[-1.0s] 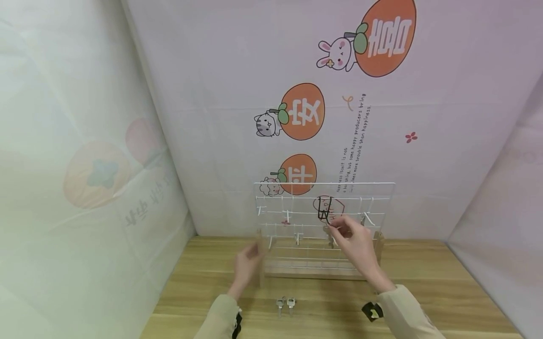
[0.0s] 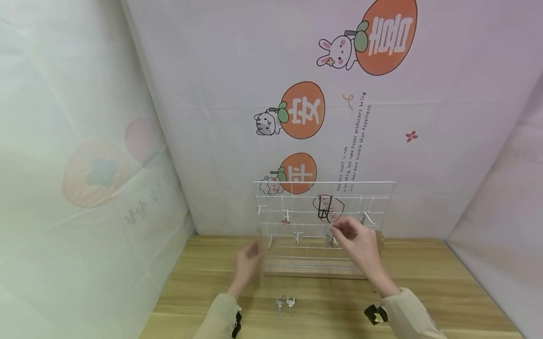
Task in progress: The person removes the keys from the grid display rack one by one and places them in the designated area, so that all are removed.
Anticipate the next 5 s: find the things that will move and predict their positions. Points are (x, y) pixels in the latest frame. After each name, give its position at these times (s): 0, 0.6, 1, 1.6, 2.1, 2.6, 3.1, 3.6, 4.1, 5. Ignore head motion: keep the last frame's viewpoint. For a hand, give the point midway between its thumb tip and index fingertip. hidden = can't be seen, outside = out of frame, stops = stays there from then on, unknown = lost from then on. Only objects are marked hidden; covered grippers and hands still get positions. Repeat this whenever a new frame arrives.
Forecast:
silver key on a ring: (328, 234) (322, 251) (316, 266) (311, 284) (308, 297) (306, 304) (304, 304) stops
right hand: (338, 229) (331, 245) (324, 261) (318, 279) (315, 289) (314, 296) (312, 297) stops

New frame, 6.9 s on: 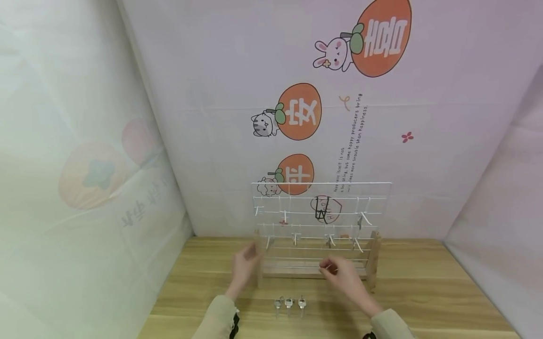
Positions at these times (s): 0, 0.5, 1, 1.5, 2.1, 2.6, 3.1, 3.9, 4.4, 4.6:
right hand: (326, 269) (338, 256) (358, 243) (372, 229) (370, 219) (369, 219) (369, 219) (370, 221) stops

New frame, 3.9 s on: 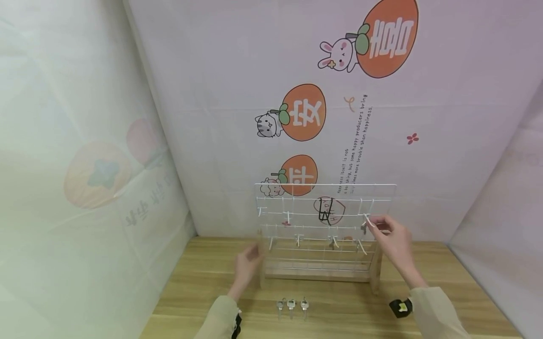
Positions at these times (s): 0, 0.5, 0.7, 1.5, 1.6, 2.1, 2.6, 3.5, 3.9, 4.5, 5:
silver key on a ring: (364, 228) (364, 230) (365, 231) (370, 238) (371, 238) (372, 240) (358, 249) (344, 270) (338, 279) (330, 289) (324, 301)
right hand: (375, 223) (376, 225) (376, 225) (381, 231) (381, 231) (381, 234) (369, 245) (354, 264) (348, 271) (339, 284) (335, 293)

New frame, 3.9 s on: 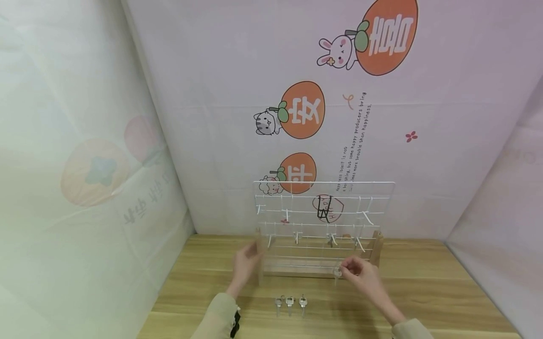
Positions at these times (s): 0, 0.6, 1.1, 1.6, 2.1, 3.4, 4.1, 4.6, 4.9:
silver key on a ring: (337, 277) (328, 286) (323, 298) (319, 301) (315, 303) stops
right hand: (346, 269) (338, 282) (333, 291) (328, 296) (324, 297) stops

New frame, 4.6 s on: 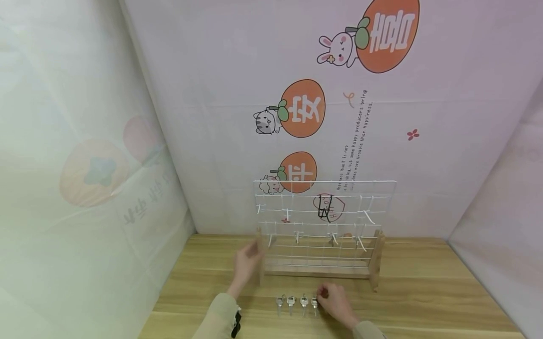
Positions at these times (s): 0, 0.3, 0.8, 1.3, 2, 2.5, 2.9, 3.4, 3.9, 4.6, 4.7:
right hand: (324, 298) (324, 296) (321, 285) (310, 272) (294, 256) (286, 253) (280, 247) (279, 242) stops

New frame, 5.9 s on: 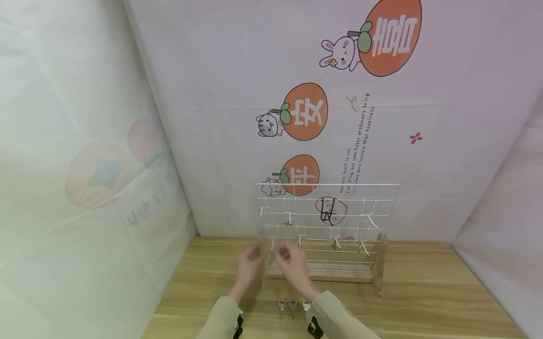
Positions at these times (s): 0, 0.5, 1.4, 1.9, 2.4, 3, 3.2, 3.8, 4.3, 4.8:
silver key on a ring: (271, 257) (272, 261) (297, 280) (313, 287) (324, 298) (329, 307) stops
right hand: (280, 253) (279, 257) (305, 276) (321, 281) (332, 290) (336, 299) (335, 300) (333, 300) (333, 300) (331, 292)

